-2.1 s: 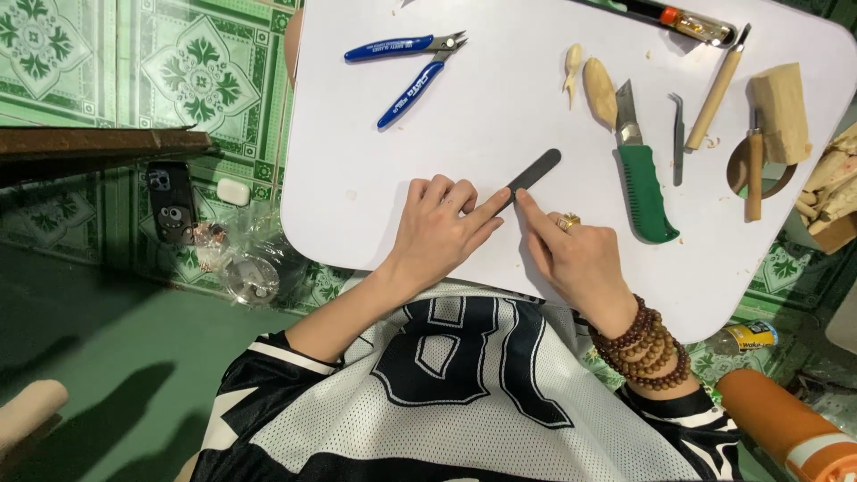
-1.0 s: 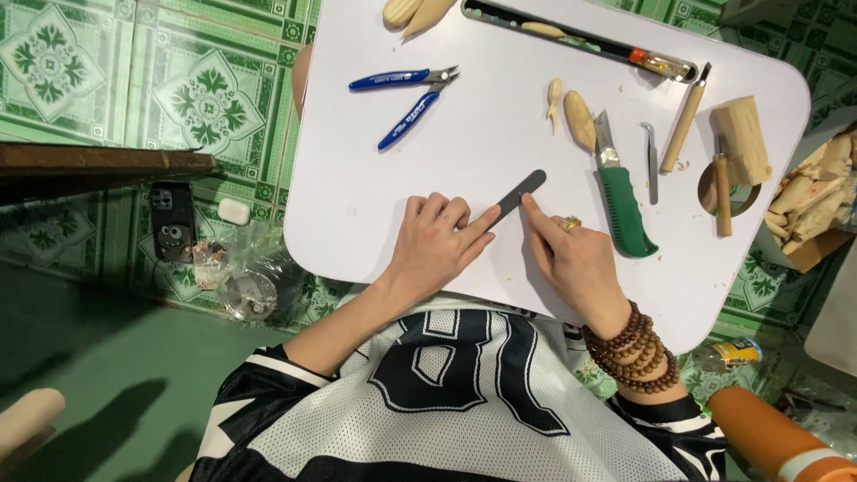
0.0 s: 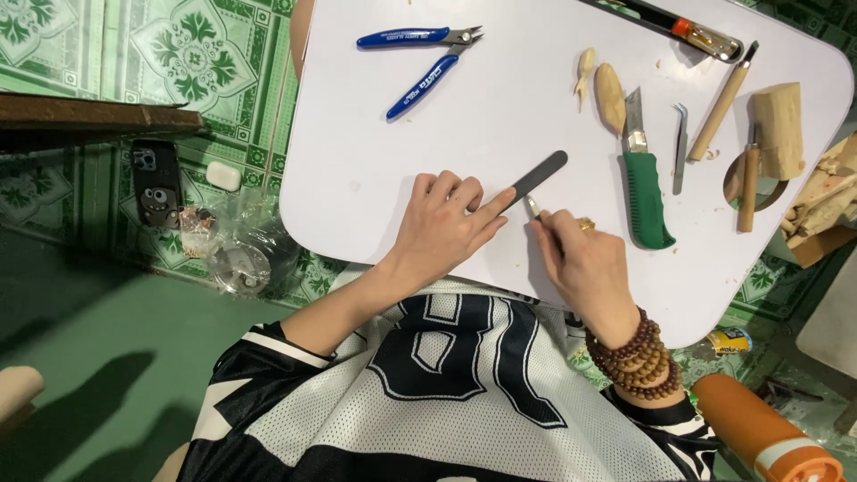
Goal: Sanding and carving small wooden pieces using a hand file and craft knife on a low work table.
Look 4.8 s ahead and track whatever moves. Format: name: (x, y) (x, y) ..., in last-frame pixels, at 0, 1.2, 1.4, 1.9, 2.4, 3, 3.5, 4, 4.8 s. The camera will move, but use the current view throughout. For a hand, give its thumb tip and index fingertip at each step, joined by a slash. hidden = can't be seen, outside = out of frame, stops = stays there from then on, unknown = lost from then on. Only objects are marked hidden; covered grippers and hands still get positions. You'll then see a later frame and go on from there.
slim craft knife with dark handle: (536, 209) (535, 210) (543, 204) (538, 208) (534, 209) (550, 194) (549, 195) (550, 190) (556, 190)
right hand: (535, 226)/(545, 231) (534, 228)/(543, 230) (542, 222)/(552, 227) (542, 228)/(548, 231) (542, 226)/(547, 228) (555, 213)/(560, 214) (555, 210)/(560, 216) (555, 211)/(560, 213) (562, 209)/(568, 211)

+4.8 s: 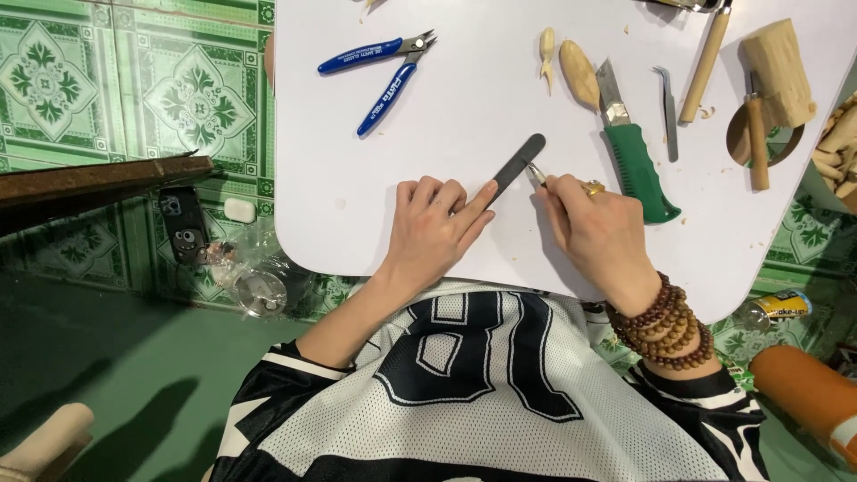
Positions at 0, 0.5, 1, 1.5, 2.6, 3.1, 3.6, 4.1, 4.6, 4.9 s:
slim craft knife with dark handle: (538, 175) (518, 200) (549, 247) (548, 272) (556, 251) (571, 224) (664, 167) (783, 124) (830, 182) (840, 213)
small carved wooden fish: (546, 55) (546, 55) (546, 55) (546, 55) (546, 55) (546, 55) (551, 75) (786, 75) outside outside
left hand: (491, 211)/(496, 187) (491, 213)/(495, 187) (506, 249)/(515, 220) (534, 272)/(534, 260) (495, 227)/(498, 234) (486, 168)/(493, 149) (542, 78)/(536, 56) (755, 120)/(820, 59) unknown
right hand: (548, 195)/(555, 195) (529, 216)/(536, 218) (556, 255)/(559, 247) (555, 277)/(564, 275) (560, 252)/(563, 243) (566, 230)/(570, 214) (641, 166)/(650, 145) (781, 153)/(786, 106) (810, 210)/(851, 130) (836, 234)/outside

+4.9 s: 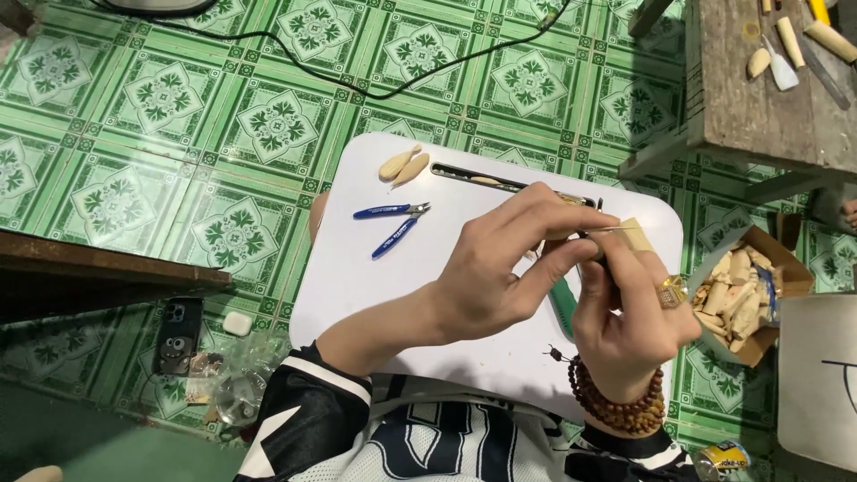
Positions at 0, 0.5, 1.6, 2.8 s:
small carved wooden fish: (609, 229) (602, 223) stops

